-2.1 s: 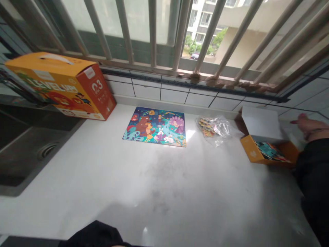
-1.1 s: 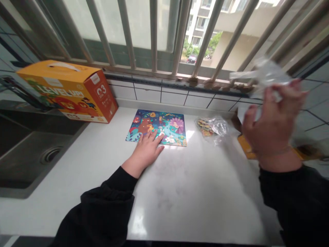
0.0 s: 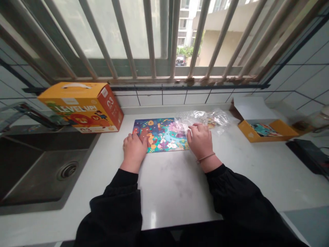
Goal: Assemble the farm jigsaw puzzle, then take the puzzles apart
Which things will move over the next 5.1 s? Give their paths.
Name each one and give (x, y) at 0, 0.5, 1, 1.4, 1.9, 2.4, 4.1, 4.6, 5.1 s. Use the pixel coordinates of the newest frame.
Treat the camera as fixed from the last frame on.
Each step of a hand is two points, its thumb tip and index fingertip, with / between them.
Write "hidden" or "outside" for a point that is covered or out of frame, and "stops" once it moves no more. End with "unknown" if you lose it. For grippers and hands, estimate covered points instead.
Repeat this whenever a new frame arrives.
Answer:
colorful animal jigsaw puzzle with orange backs: (159, 134) (159, 134) (159, 134) (159, 134) (163, 136) (164, 145) (163, 147) (166, 150) (166, 154)
clear plastic bag: (189, 123) (192, 122) (212, 114) (215, 113) (207, 119) stops
left hand: (145, 138)/(137, 134) (139, 137)/(134, 134) (139, 137)/(134, 134) (139, 137)/(133, 134) (140, 137)/(137, 134) (137, 138)/(134, 141) (138, 139)/(136, 139) (139, 137)/(135, 134) (144, 141)/(140, 139)
right hand: (189, 132)/(188, 130) (184, 133)/(187, 126) (219, 120)/(215, 115) (230, 122)/(243, 106) (189, 134)/(188, 128) (190, 133)/(189, 134) (190, 132)/(191, 129) (187, 133)/(188, 129) (181, 138)/(182, 133)

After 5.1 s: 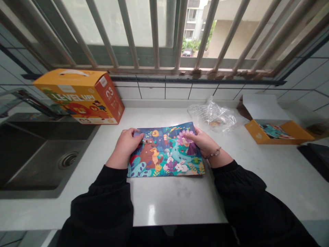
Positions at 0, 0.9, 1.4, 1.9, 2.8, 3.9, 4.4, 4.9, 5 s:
colorful animal jigsaw puzzle with orange backs: (166, 150) (163, 146) (166, 142) (168, 119) (172, 153) (169, 156) stops
left hand: (143, 136)/(139, 133) (140, 127)/(135, 128) (142, 133)/(142, 131) (143, 112)/(137, 112) (147, 138)/(144, 135) (152, 137)/(147, 130) (154, 136)/(147, 130) (153, 142)/(148, 136) (150, 147)/(142, 142)
right hand: (182, 134)/(184, 130) (184, 132)/(185, 122) (188, 130)/(189, 121) (192, 108)/(195, 101) (200, 137)/(196, 135) (184, 135)/(190, 127) (183, 136)/(187, 128) (186, 140)/(185, 135) (187, 142)/(187, 140)

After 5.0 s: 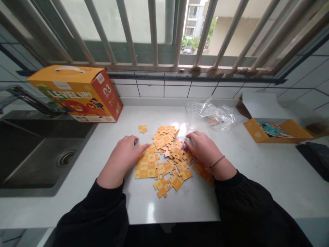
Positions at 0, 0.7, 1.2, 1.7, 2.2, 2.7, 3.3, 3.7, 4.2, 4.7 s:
colorful animal jigsaw puzzle with orange backs: (168, 156) (168, 160) (168, 157) (171, 157) (171, 156) (170, 155) (172, 150) stops
left hand: (149, 145)/(141, 140) (156, 157)/(149, 145) (161, 135)/(156, 136) (158, 139)/(155, 140) (170, 149)/(168, 151) (167, 156)/(160, 139) (168, 156)/(170, 142) (169, 153)/(168, 138) (165, 163)/(165, 140) (157, 140)/(155, 133)
right hand: (186, 141)/(186, 139) (177, 147)/(176, 140) (169, 151)/(168, 145) (178, 141)/(180, 140) (177, 139)/(179, 142) (176, 155)/(181, 147) (172, 157)/(175, 143) (177, 141)/(179, 133) (173, 182)/(168, 164) (177, 157)/(173, 146)

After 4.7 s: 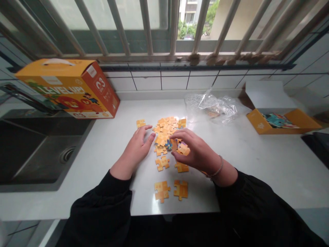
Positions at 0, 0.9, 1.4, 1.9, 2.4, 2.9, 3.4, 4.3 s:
colorful animal jigsaw puzzle with orange backs: (170, 144) (169, 138) (168, 139) (170, 137) (170, 138) (172, 141) (174, 139) (183, 137)
left hand: (154, 135)/(152, 128) (154, 135)/(155, 129) (166, 153)/(162, 129) (161, 143)/(161, 133) (164, 144)/(161, 132) (170, 147)/(172, 134) (173, 142)/(172, 131) (177, 131)/(172, 129)
right hand: (175, 151)/(170, 140) (168, 159)/(166, 160) (173, 147)/(170, 132) (178, 138)/(177, 130) (179, 134)/(182, 126) (172, 144)/(172, 130) (171, 139)/(174, 135) (187, 122)/(188, 121)

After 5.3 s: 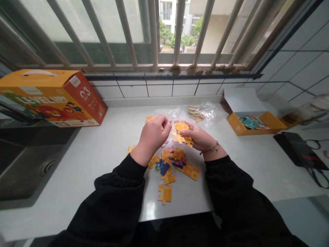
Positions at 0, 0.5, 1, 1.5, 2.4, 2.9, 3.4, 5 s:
colorful animal jigsaw puzzle with orange backs: (176, 151) (167, 164) (163, 151) (162, 152) (159, 157) (157, 157) (154, 160) (147, 146)
clear plastic bag: (172, 122) (149, 128) (96, 128) (102, 133) (103, 132) (104, 131) (103, 132) (96, 137)
left hand: (169, 123)/(166, 129) (160, 133)/(158, 139) (102, 125)/(102, 131) (121, 138)/(119, 144) (119, 138)/(117, 144) (119, 138)/(117, 142) (119, 138)/(116, 140) (114, 138)/(119, 145)
right hand: (179, 133)/(175, 124) (159, 126)/(154, 124) (177, 164)/(174, 149) (178, 160)/(179, 153) (165, 166)/(164, 149) (166, 163)/(169, 156) (160, 179)/(158, 169) (114, 130)/(120, 138)

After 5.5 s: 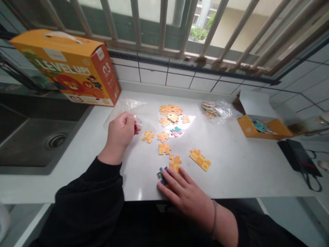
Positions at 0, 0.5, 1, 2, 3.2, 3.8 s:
right hand: (167, 207)/(159, 187) (180, 204)/(171, 196) (174, 188)/(177, 166) (183, 195)/(176, 188) (171, 198)/(170, 195) (158, 149)/(160, 147)

